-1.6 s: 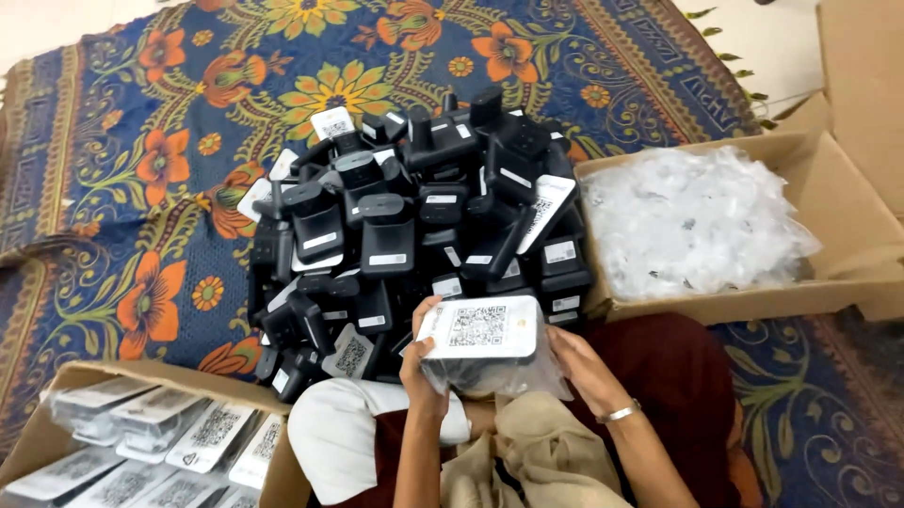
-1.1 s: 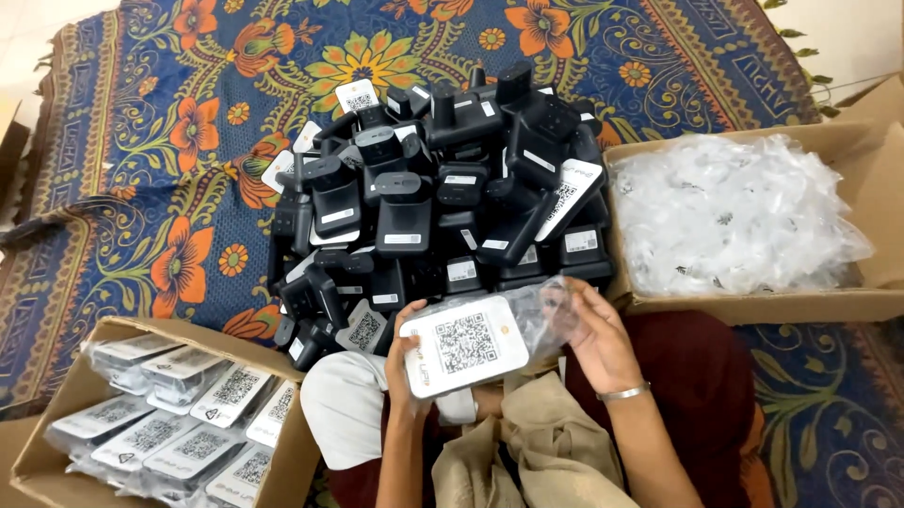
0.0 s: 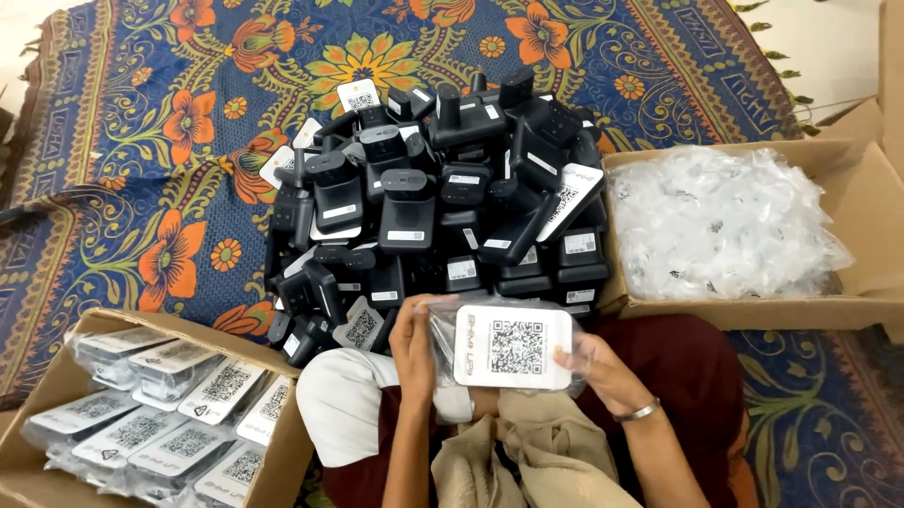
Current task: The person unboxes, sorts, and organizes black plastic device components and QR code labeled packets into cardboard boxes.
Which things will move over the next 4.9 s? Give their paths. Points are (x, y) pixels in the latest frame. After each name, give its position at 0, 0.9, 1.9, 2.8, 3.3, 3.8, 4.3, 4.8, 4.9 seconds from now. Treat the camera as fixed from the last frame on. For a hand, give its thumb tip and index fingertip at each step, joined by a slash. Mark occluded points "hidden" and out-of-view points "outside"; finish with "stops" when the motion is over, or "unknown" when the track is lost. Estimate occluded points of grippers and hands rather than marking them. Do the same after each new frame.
black QR code device: (513, 347) (457, 159) (474, 160) stops
clear plastic bag: (459, 339) (410, 296) (466, 312) (552, 302) (748, 255) hidden hidden hidden hidden
left hand: (426, 304)/(446, 302) (324, 353)/(346, 330) (438, 301)/(453, 285) (546, 314)/(547, 290) (657, 303)/(669, 284) (644, 298)/(636, 285) (643, 297)/(630, 290) (635, 301)/(631, 286) (627, 306)/(636, 284)
right hand: (557, 356)/(543, 347) (486, 161)/(475, 140) (467, 325)/(459, 276) (549, 336)/(547, 310) (729, 258)/(743, 229) (632, 293)/(640, 296) (642, 287)/(652, 292) (639, 299)/(643, 289) (634, 306)/(645, 282)

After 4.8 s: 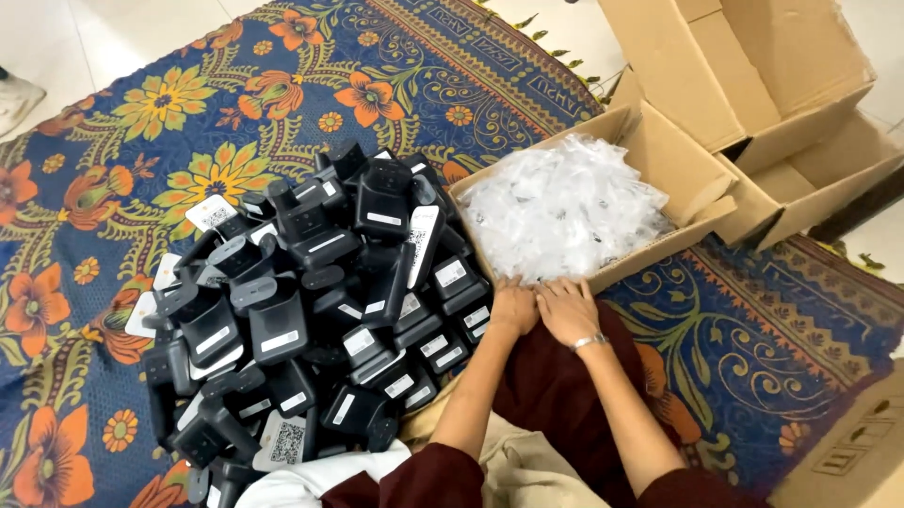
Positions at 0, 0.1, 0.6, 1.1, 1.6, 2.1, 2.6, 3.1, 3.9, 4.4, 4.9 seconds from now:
black QR code device in plastic wrap: outside outside outside outside outside outside outside (399, 370) (393, 399) (391, 379) (402, 399)
left hand: (539, 305)/(533, 291) (533, 312)/(533, 290) (288, 423)/(280, 411) outside outside outside outside (356, 397)/(389, 371) (324, 419)/(378, 391) (309, 417)/(358, 384) (342, 407)/(391, 386)
right hand: (538, 303)/(540, 292) (534, 313)/(535, 288) (295, 443)/(272, 418) outside outside outside (241, 490)/(224, 488) (446, 353)/(432, 332) (431, 379)/(421, 344) (476, 319)/(473, 309) (428, 386)/(416, 374)

